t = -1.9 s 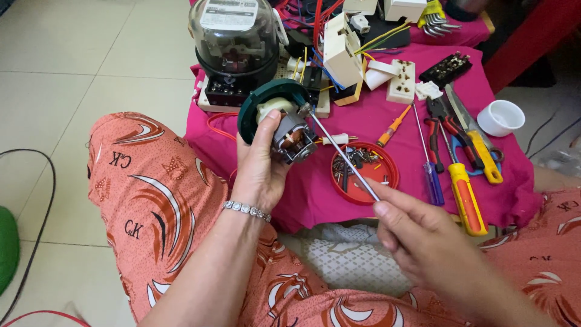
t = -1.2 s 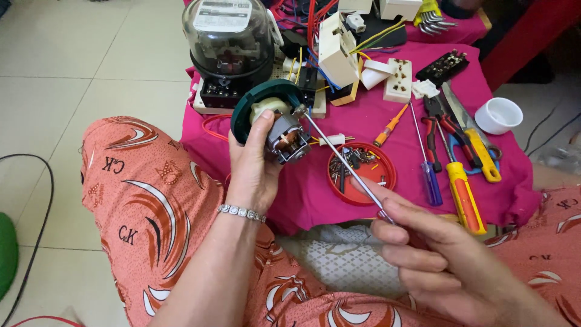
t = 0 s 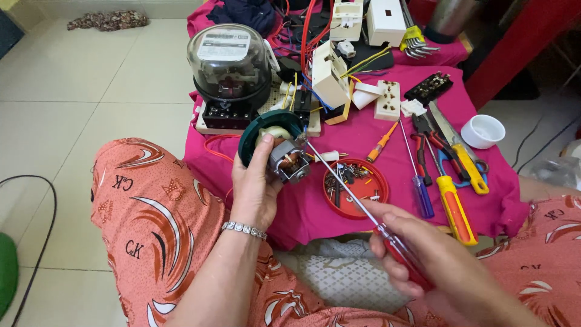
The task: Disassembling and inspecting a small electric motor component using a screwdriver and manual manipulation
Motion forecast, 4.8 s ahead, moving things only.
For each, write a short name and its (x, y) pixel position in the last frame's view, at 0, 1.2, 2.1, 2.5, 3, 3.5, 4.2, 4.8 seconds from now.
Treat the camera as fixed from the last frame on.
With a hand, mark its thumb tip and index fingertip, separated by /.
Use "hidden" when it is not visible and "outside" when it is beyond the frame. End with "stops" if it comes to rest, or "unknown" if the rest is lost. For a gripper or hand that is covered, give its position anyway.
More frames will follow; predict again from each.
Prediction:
red-handled screwdriver: (370, 217) (381, 208) (376, 220) (375, 215) (377, 212) (369, 221) (376, 222) (375, 216)
small electric motor: (285, 157) (286, 155) (287, 156) (288, 158) (288, 159) (291, 158) (296, 162) (297, 162)
dark green round motor housing: (268, 127) (268, 126) (270, 127) (271, 129) (271, 130) (273, 128) (280, 131) (281, 132)
left hand: (266, 141)/(264, 136) (266, 139)/(264, 135) (269, 139)/(264, 134) (270, 141)/(265, 137) (269, 142)/(265, 137) (272, 141)/(268, 134) (278, 144)/(275, 137) (280, 144)/(275, 138)
right hand: (391, 216)/(357, 204) (386, 232)/(374, 195) (400, 214)/(394, 224) (373, 233)/(366, 197) (383, 237)/(371, 198) (375, 233)/(359, 206) (376, 243)/(370, 221) (375, 228)/(370, 220)

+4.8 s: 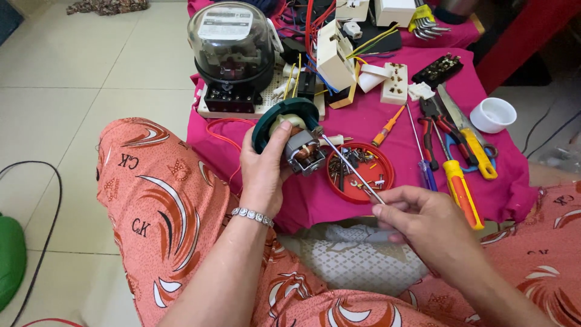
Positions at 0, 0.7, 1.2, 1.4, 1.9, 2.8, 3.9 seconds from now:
red-handled screwdriver: (379, 202) (381, 220) (386, 221) (385, 220) (390, 220) (380, 179) (378, 175)
small electric motor: (300, 146) (305, 152) (305, 154) (307, 155) (308, 156) (321, 162) (321, 162)
dark green round motor housing: (284, 115) (290, 120) (292, 121) (293, 121) (295, 123) (308, 127) (307, 127)
left hand: (283, 127)/(278, 122) (293, 132)/(281, 124) (293, 134)/(283, 124) (296, 135)/(285, 125) (296, 135)/(287, 125) (320, 137)/(299, 124) (321, 137)/(300, 125)
right hand: (379, 213)/(374, 206) (372, 203)/(355, 211) (373, 205)/(362, 211) (368, 208)/(366, 210) (366, 200)/(365, 200) (346, 147)/(344, 156) (349, 156)/(350, 160)

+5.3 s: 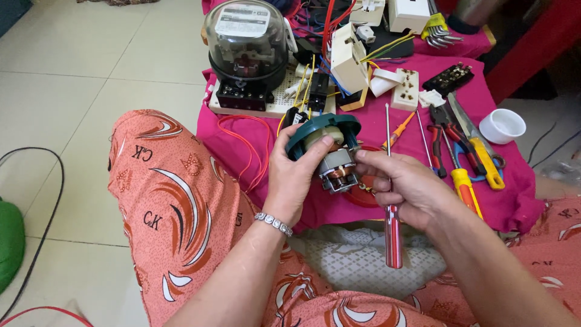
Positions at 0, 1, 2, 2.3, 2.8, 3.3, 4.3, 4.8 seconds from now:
red-handled screwdriver: (391, 186) (422, 174) (427, 160) (422, 163) stops
small electric motor: (334, 164) (327, 158) (313, 145) (320, 146) (346, 164) (348, 158) stops
dark green round motor housing: (321, 129) (314, 125) (299, 117) (306, 114) (331, 133) (326, 128) (322, 139) (321, 141)
left hand: (336, 140)/(312, 126) (318, 138)/(302, 125) (283, 127)/(298, 127) (291, 128)/(303, 126) (339, 144)/(325, 121) (342, 140)/(322, 113) (341, 150)/(332, 117) (342, 149)/(334, 122)
right hand: (361, 156)/(359, 163) (404, 184)/(403, 183) (429, 148)/(424, 129) (422, 142)/(426, 124) (340, 146)/(343, 150) (329, 142)/(342, 152) (327, 174)/(336, 154) (331, 175)/(337, 159)

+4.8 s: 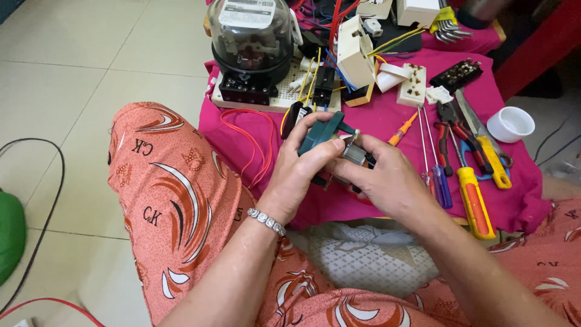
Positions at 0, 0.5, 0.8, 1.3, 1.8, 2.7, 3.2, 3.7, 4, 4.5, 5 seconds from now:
small electric motor: (352, 155) (353, 154) (352, 156) (351, 156) (350, 156) (348, 156) (348, 157) (348, 159) (347, 161) (346, 166) (351, 163)
dark green round motor housing: (322, 135) (322, 136) (322, 136) (321, 136) (320, 135) (317, 135) (317, 136) (318, 137) (318, 138) (308, 133) (304, 138)
left hand: (343, 144)/(335, 116) (344, 147)/(333, 116) (343, 146)/(333, 117) (332, 144)/(329, 122) (329, 141)/(326, 121) (330, 139)/(327, 122) (329, 140)/(328, 123) (341, 142)/(327, 123) (343, 141)/(332, 125) (331, 130)/(318, 111) (293, 101)/(313, 118)
right hand: (331, 171)/(338, 154) (334, 170)/(340, 153) (332, 170)/(337, 153) (329, 168)/(356, 103) (334, 167)/(344, 121) (333, 161)/(341, 122) (335, 163)/(343, 124) (332, 164)/(343, 128) (332, 165)/(344, 130) (339, 167)/(349, 134) (353, 149)/(359, 135)

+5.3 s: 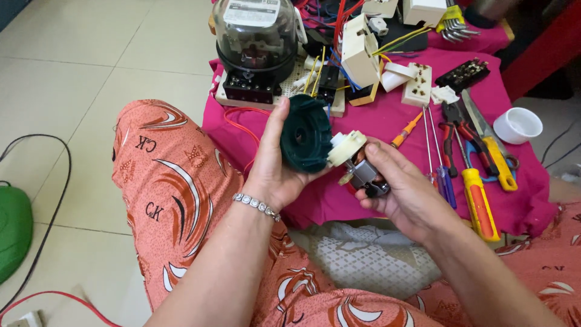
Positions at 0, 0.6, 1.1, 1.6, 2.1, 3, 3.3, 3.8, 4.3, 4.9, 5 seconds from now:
small electric motor: (360, 163) (385, 150) (395, 144) (442, 140) (433, 138) (401, 155) (371, 170) (350, 182) (348, 181) (315, 164) (317, 165)
dark green round motor housing: (305, 134) (295, 128) (240, 107) (328, 124) (371, 93) (430, 70) stops
left hand: (283, 97)/(310, 114) (251, 106)/(290, 116) (195, 97)/(204, 102) (290, 112)/(295, 113) (346, 109)/(349, 101) (352, 122)/(363, 124) (345, 136)/(369, 141) (343, 152)/(344, 148) (352, 149)/(346, 144) (295, 142)/(336, 144) (298, 142)/(334, 143)
right hand: (368, 146)/(364, 139) (404, 126)/(384, 151) (418, 119)/(395, 144) (465, 123)/(434, 137) (458, 120)/(428, 130) (423, 136)/(406, 143) (385, 156)/(384, 143) (359, 161)/(365, 157) (388, 145)/(385, 151) (399, 183)/(410, 171) (394, 188)/(405, 178)

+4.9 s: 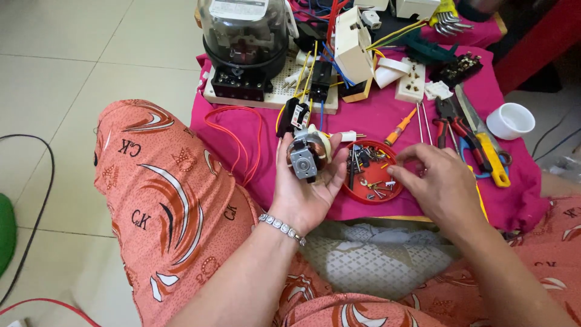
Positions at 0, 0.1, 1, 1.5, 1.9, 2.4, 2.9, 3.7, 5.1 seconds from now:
small electric motor: (307, 156) (309, 157) (309, 154) (308, 149) (322, 154) (300, 152) (309, 159) stops
left hand: (285, 133)/(328, 135) (289, 134)/(327, 134) (289, 132)/(331, 132) (279, 129)/(332, 126) (299, 120)/(344, 132) (278, 134)/(317, 131) (286, 135)/(322, 136) stops
right hand: (392, 174)/(403, 162) (387, 179)/(398, 169) (414, 178)/(397, 181) (325, 188)/(330, 177) (333, 173)/(329, 167) (397, 171)/(397, 168) (397, 174)/(389, 178) (415, 175)/(395, 172) (413, 175)/(387, 177)

